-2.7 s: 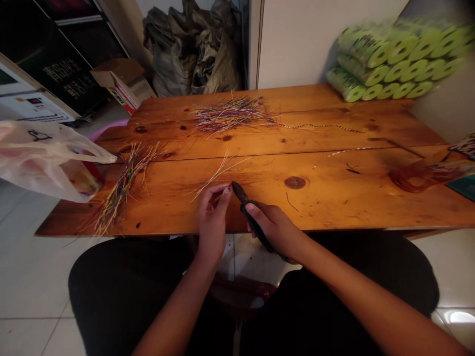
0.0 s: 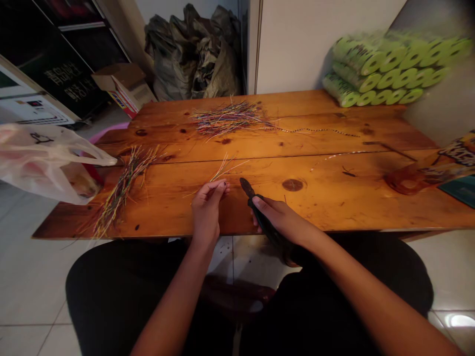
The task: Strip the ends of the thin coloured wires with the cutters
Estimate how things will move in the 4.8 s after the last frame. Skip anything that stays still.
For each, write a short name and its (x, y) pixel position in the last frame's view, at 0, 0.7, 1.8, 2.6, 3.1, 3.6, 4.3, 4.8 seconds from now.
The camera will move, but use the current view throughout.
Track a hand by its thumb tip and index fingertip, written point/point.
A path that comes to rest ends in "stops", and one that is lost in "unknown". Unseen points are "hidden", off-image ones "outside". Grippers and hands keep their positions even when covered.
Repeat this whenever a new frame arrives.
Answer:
dark-handled wire cutters: (258, 209) (281, 184) (343, 168) (372, 165) (344, 172) (311, 180) (314, 180) (297, 193)
thin orange wire: (224, 184) (241, 187) hidden hidden hidden hidden hidden hidden
thin pale wire: (229, 170) (229, 170) (229, 170) (229, 170) (229, 170) (223, 173) (186, 159) (244, 142)
left hand: (225, 183)/(224, 182) (241, 188)/(237, 176) (243, 211)/(240, 196) (290, 166)/(282, 151) (222, 164)/(224, 163) (221, 173)/(220, 177) (210, 160)/(206, 170) (246, 146)/(246, 147)
right hand: (254, 197)/(253, 217) (273, 180)/(277, 193) (341, 145)/(326, 165) (387, 140)/(357, 163) (349, 146)/(330, 167) (316, 157)/(298, 162) (312, 163)/(300, 162) (287, 177)/(279, 189)

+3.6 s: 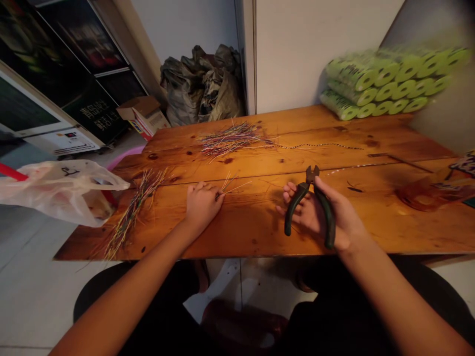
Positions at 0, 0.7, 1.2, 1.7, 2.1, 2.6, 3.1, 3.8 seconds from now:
dark-handled wire cutters: (310, 201) (313, 201) (294, 217) (282, 217) (284, 212) stops
thin pale wire: (226, 192) (189, 183) (243, 163) (241, 165) (248, 175) (247, 181) (247, 183) (248, 186)
left hand: (223, 193)/(223, 196) (210, 184)/(207, 193) (244, 169)/(244, 170) (251, 166)/(247, 166) (260, 172)/(256, 173) (264, 177)/(260, 178) (266, 178)/(261, 179) (267, 182)/(263, 182)
right hand: (312, 178)/(295, 183) (309, 184)/(297, 182) (284, 199)/(275, 212) (278, 199)/(268, 212) (273, 200)/(270, 210) (273, 201)/(276, 214) stops

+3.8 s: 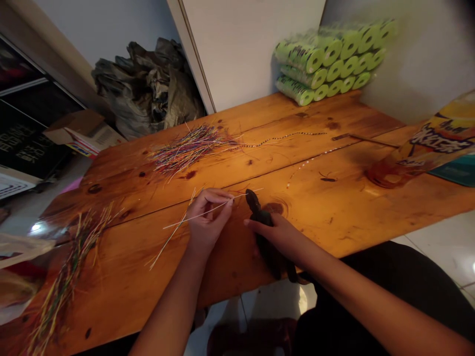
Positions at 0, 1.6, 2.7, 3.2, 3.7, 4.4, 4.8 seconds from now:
dark-handled wire cutters: (264, 229) (261, 229) (288, 201) (288, 202) (286, 201) (284, 210) (280, 202)
thin pale wire: (213, 208) (219, 204) (192, 200) (193, 199) (205, 193) (230, 198) (248, 185)
left hand: (232, 202)/(226, 204) (282, 264)/(240, 213) (204, 213)/(198, 216) (200, 212)/(198, 214) (209, 196)/(205, 200) (226, 200)/(226, 201) (249, 189)/(247, 189)
right hand: (242, 221)/(254, 232) (243, 219)/(251, 239) (285, 179)/(278, 181) (282, 184)/(277, 184) (281, 184)/(276, 184) (274, 197)/(265, 194) (272, 197)/(257, 183)

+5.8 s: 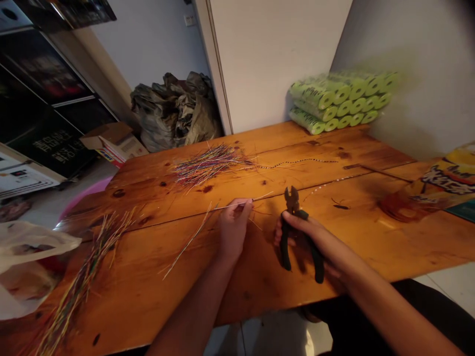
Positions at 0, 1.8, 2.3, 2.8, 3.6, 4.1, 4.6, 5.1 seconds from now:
dark-handled wire cutters: (298, 227) (284, 241) (284, 245) (284, 237) (281, 253) (300, 231) (277, 266) (272, 286)
thin pale wire: (247, 202) (252, 212) (251, 210) (258, 204) (234, 223) (203, 238) (208, 252) (212, 279)
left hand: (251, 201)/(254, 204) (315, 295)/(284, 239) (325, 293)/(289, 240) unknown
right hand: (282, 214)/(279, 230) (266, 222)/(275, 253) (266, 226)/(274, 253) (265, 221)/(274, 246) (260, 239)/(265, 263) (277, 216)/(282, 237) (262, 236)/(252, 259) (255, 265)/(234, 272)

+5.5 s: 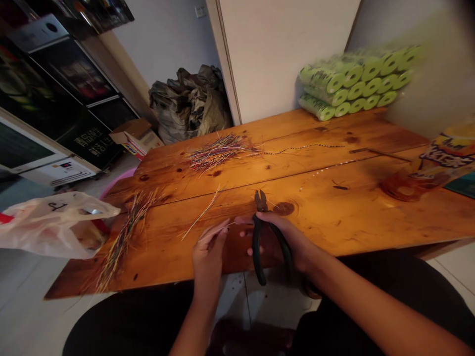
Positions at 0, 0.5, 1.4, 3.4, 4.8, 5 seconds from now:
dark-handled wire cutters: (267, 231) (270, 225) (261, 243) hidden (264, 230) (264, 229)
thin pale wire: (223, 228) (223, 230) (228, 219) (241, 215) (226, 209) (239, 195)
left hand: (226, 228)/(226, 221) (227, 229)/(224, 225) (231, 217)/(229, 215) (262, 237)/(251, 213) (230, 205)/(232, 205) (242, 194)/(244, 193)
right hand: (256, 214)/(242, 219) (258, 212)/(246, 218) (239, 239)/(253, 259) unknown

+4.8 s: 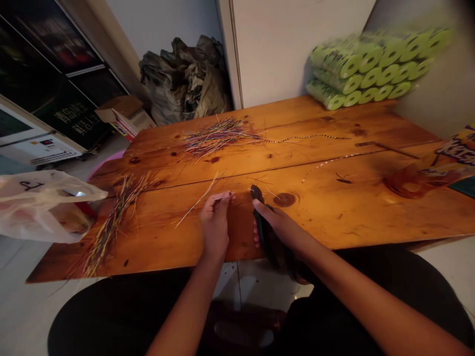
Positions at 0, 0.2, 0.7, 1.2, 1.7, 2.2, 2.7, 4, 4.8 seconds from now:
dark-handled wire cutters: (264, 222) (265, 220) (264, 222) (265, 221) (289, 204) (308, 189) (319, 185) (353, 175) (331, 182)
thin pale wire: (225, 198) (239, 183) (245, 194) (246, 192) (241, 184) hidden hidden hidden hidden
left hand: (229, 193)/(231, 194) (242, 182)/(244, 181) (250, 193)/(249, 192) (251, 192)/(250, 186) (240, 183)/(240, 182) (201, 197)/(204, 190) (256, 228)/(245, 206) (277, 207)/(265, 187) (233, 181)/(242, 177)
right hand: (253, 200)/(254, 224) (254, 199)/(255, 223) (253, 200)/(254, 222) (252, 201)/(254, 222) (278, 180)/(274, 204) (306, 163)/(295, 185) (320, 155)/(305, 178) (369, 148)/(346, 164) (345, 154)/(329, 172)

